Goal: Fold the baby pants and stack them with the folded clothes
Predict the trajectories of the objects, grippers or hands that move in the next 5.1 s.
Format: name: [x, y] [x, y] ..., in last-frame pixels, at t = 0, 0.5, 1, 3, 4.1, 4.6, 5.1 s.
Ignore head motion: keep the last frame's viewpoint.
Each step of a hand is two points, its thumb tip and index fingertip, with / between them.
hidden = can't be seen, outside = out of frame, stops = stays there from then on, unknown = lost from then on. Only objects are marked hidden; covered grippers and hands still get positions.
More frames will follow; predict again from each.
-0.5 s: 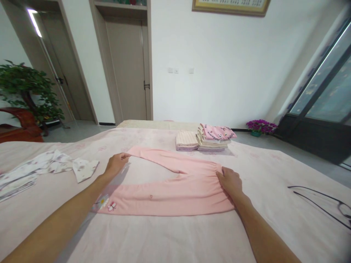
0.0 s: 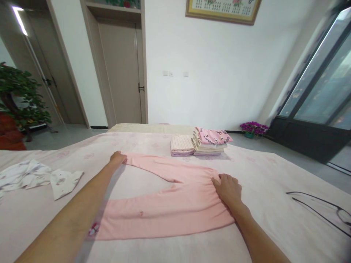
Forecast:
pink baby pants: [175, 199] [178, 198] [170, 197] [160, 193] [172, 204] [172, 203] [180, 203]
right hand: [215, 179]/[220, 177] [217, 177]/[220, 173] [224, 181]/[227, 168] [223, 180]/[225, 174] [212, 187]/[211, 181] [212, 188]/[210, 181] [217, 187]/[218, 176]

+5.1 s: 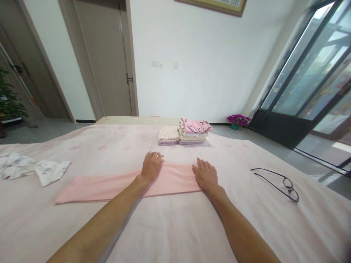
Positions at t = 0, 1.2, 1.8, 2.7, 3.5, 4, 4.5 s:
pink baby pants: [163, 181] [150, 173] [157, 172] [156, 174] [149, 174] [143, 180] [143, 181]
left hand: [163, 161]/[164, 158] [162, 193]/[162, 193] [158, 183]/[158, 185] [155, 190]/[159, 195] [149, 188]/[148, 191] [111, 179]/[110, 183] [78, 178]/[77, 177]
right hand: [195, 167]/[197, 159] [205, 184]/[198, 182] [201, 169]/[197, 167] [206, 180]/[201, 181] [192, 179]/[187, 179] stops

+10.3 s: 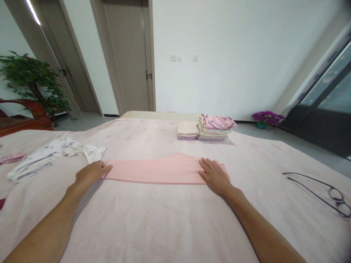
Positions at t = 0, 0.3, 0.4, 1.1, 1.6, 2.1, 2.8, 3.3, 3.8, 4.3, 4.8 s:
pink baby pants: [166, 170] [168, 170] [170, 170] [181, 165] [185, 165] stops
left hand: [112, 165]/[103, 171] [116, 165]/[112, 167] [124, 162]/[121, 163] [159, 172]/[159, 166] [159, 173]/[158, 167] [159, 173]/[160, 169] [159, 172]/[159, 169] [157, 175]/[159, 169] [157, 173]/[161, 169] [158, 175]/[163, 169] [162, 177]/[166, 166]
right hand: [201, 172]/[199, 162] [201, 171]/[199, 162] [201, 170]/[197, 163] [178, 180]/[173, 170] [162, 171]/[160, 168] [160, 174]/[161, 165] [159, 174]/[163, 163] [158, 175]/[163, 163] [164, 175]/[165, 161] [162, 174]/[165, 161] [163, 167]/[167, 161]

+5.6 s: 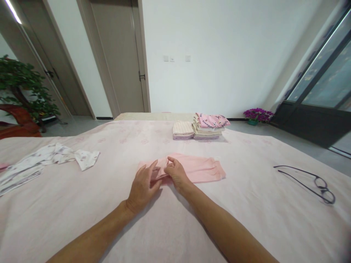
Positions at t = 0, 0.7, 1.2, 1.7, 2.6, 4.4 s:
left hand: [159, 179]/[158, 161] [152, 178]/[159, 163] [159, 179]/[171, 171] [164, 181]/[174, 176] [175, 178]/[177, 178] [162, 161]/[163, 161]
right hand: [165, 171]/[167, 158] [194, 145]/[196, 136] [213, 168]/[209, 155] [219, 172]/[214, 157] [212, 165]/[205, 159] [202, 171]/[202, 161]

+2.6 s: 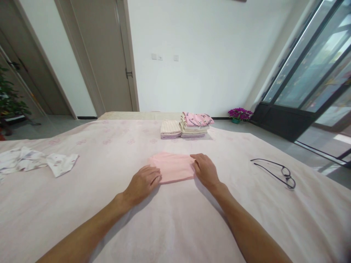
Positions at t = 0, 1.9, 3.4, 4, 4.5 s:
pink baby pants: [174, 167] [168, 167] [173, 168] [181, 165] [183, 166]
left hand: [160, 177]/[163, 177] [148, 160]/[149, 161] [171, 150]/[173, 153] [177, 164]/[176, 156] [184, 173]/[183, 161]
right hand: [196, 162]/[190, 156] [188, 168]/[188, 158] [168, 161]/[168, 161] [186, 165]/[180, 157] [190, 169]/[186, 156]

